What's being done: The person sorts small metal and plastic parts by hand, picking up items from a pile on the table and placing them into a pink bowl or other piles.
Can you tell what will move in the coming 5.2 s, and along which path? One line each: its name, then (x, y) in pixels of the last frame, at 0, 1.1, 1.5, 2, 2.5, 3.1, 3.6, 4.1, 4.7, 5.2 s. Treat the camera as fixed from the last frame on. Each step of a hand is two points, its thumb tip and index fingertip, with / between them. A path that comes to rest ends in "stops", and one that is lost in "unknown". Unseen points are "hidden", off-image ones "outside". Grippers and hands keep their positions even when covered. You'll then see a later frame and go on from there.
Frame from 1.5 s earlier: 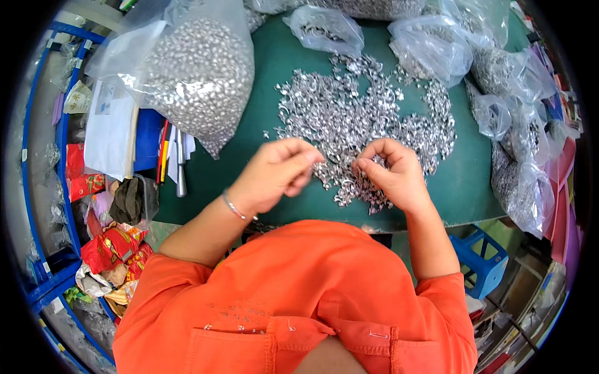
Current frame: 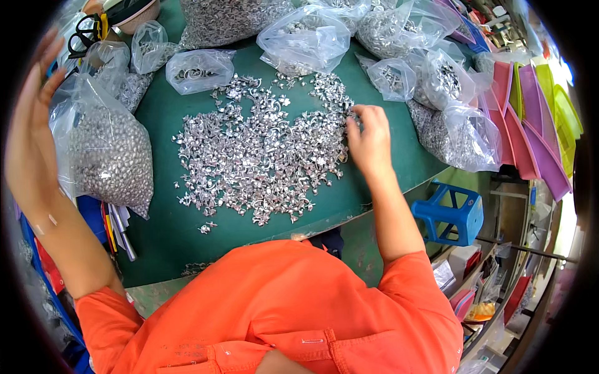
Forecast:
bunch of small silver metal parts: hidden hidden hidden hidden hidden (282, 200) (281, 202) (288, 203) (270, 194) (272, 190)
left hand: (51, 69)/(60, 43) (243, 166)/(237, 137) (243, 165)/(236, 137) unknown
right hand: (351, 127)/(353, 118) (370, 133)/(369, 132) (348, 157)/(353, 151) (355, 154)/(354, 152) (370, 145)/(364, 136) (358, 156)/(362, 153) (333, 167)/(337, 166) (343, 144)/(345, 143) (347, 122)/(349, 117) (301, 159)/(286, 149)

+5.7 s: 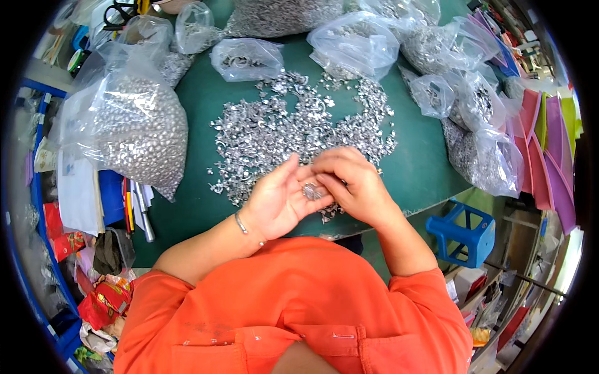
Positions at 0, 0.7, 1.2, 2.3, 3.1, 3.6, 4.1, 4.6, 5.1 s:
left hand: (296, 157)/(325, 165) (141, 13)/(142, 18) (272, 134)/(274, 124) (288, 156)/(290, 138) (314, 136)/(310, 134) (291, 128)/(295, 121) (322, 136)/(322, 138) (294, 145)/(294, 144) (286, 165)/(284, 162)
right hand: (324, 175)/(321, 165) (360, 181)/(360, 174) (353, 151)/(353, 144) (338, 131)/(337, 126) (338, 118)/(334, 114) (328, 104)/(327, 96) (368, 107)/(365, 104) (342, 120)/(345, 117) (374, 126)/(374, 123)

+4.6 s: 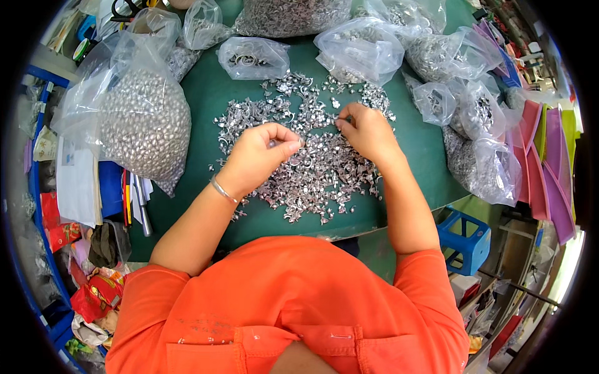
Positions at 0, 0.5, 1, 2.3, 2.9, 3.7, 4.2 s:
left hand: (295, 144)/(295, 143) (286, 164)/(284, 161) (287, 160)/(289, 152) (296, 168)/(292, 170) (294, 166)/(297, 165) (292, 177)/(287, 147) (290, 175)/(286, 147)
right hand: (342, 122)/(345, 119) (374, 129)/(374, 126) (361, 133)/(361, 127) (372, 157)/(369, 154) (347, 165)/(342, 170) (434, 17)/(425, 25) (387, 39)/(379, 33)

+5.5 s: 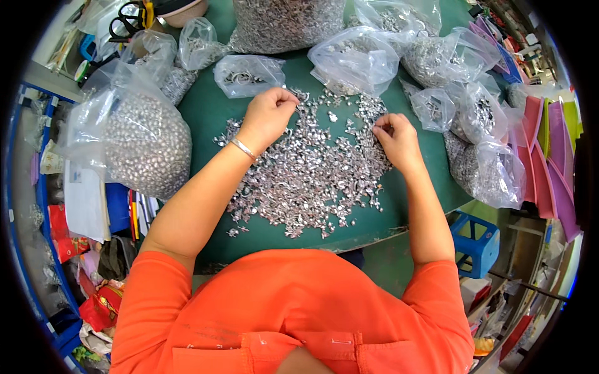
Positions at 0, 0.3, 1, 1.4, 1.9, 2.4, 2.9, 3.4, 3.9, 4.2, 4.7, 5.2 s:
left hand: (293, 104)/(295, 104) (297, 93)/(297, 88) (281, 155)/(279, 149) (270, 159)/(270, 152) (277, 192)/(281, 186) (275, 211)/(278, 204) (255, 193)/(259, 185) (251, 162)/(249, 154) (250, 180)/(243, 175) (256, 146)/(252, 145) (257, 145)/(256, 143) (261, 144)/(257, 143)
right hand: (376, 129)/(380, 124) (383, 120)/(383, 111) (315, 129)/(312, 123) (303, 116)/(303, 115) (319, 190)/(322, 182) (351, 180)/(358, 168) (361, 179)/(362, 172) (351, 171)/(347, 172) (272, 153)/(280, 145) (326, 152)/(327, 157) (270, 131)/(270, 129) (261, 123)/(263, 120)

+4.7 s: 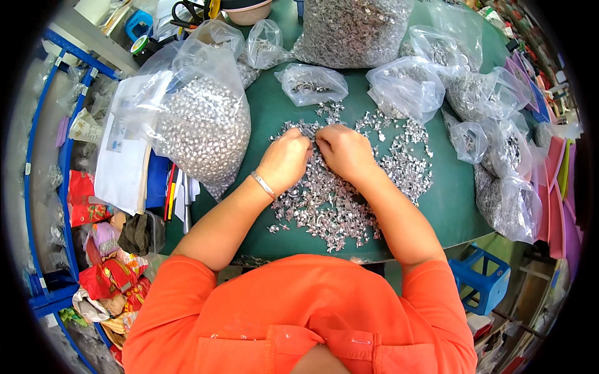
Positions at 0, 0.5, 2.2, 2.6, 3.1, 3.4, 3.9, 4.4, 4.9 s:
handful of curved silver metal parts: hidden hidden (369, 148) (376, 170) (382, 195) (386, 209) (375, 220) hidden hidden
handful of small silver metal pieces: hidden hidden hidden hidden (276, 176) (277, 182) (295, 186) (319, 191) (311, 191)
left hand: (308, 152)/(307, 149) (312, 152)/(308, 150) (308, 160)/(306, 154) (307, 156)/(308, 154) (288, 176)/(290, 169) (290, 184)/(289, 179) (307, 187)/(311, 182) (319, 186)/(321, 181) (327, 194)/(327, 190)
right hand: (323, 140)/(323, 139) (315, 132)/(317, 129) (373, 144)/(367, 142) (347, 202)/(343, 197) (348, 195)/(349, 190) (371, 207)/(372, 204) (355, 223)/(361, 217) (342, 197)/(339, 189) (342, 192)/(338, 189)

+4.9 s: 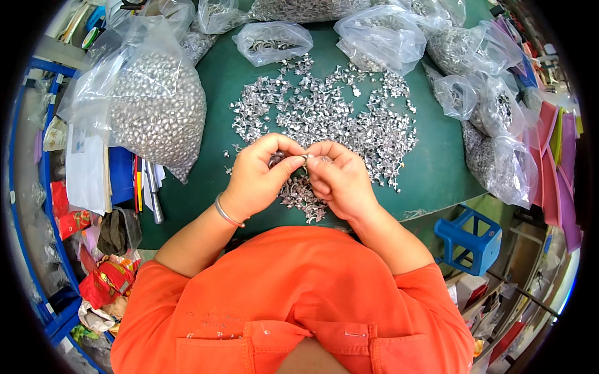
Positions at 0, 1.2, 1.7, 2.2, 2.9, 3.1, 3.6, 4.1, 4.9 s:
left hand: (299, 159)/(299, 155) (271, 162)/(274, 156) (299, 140)/(304, 109) (291, 153)/(298, 137) (294, 191)/(297, 185) (285, 183)/(285, 175) (296, 181)/(297, 175) (280, 175)/(279, 172) (279, 160)/(279, 153)
right hand: (316, 155)/(312, 152) (509, 43)/(504, 42) (355, 175)/(351, 166) (338, 170)/(338, 149) (315, 181)/(310, 176) (328, 176)/(327, 170) (311, 182)/(318, 178) (332, 162)/(326, 168) (306, 166)/(306, 158)

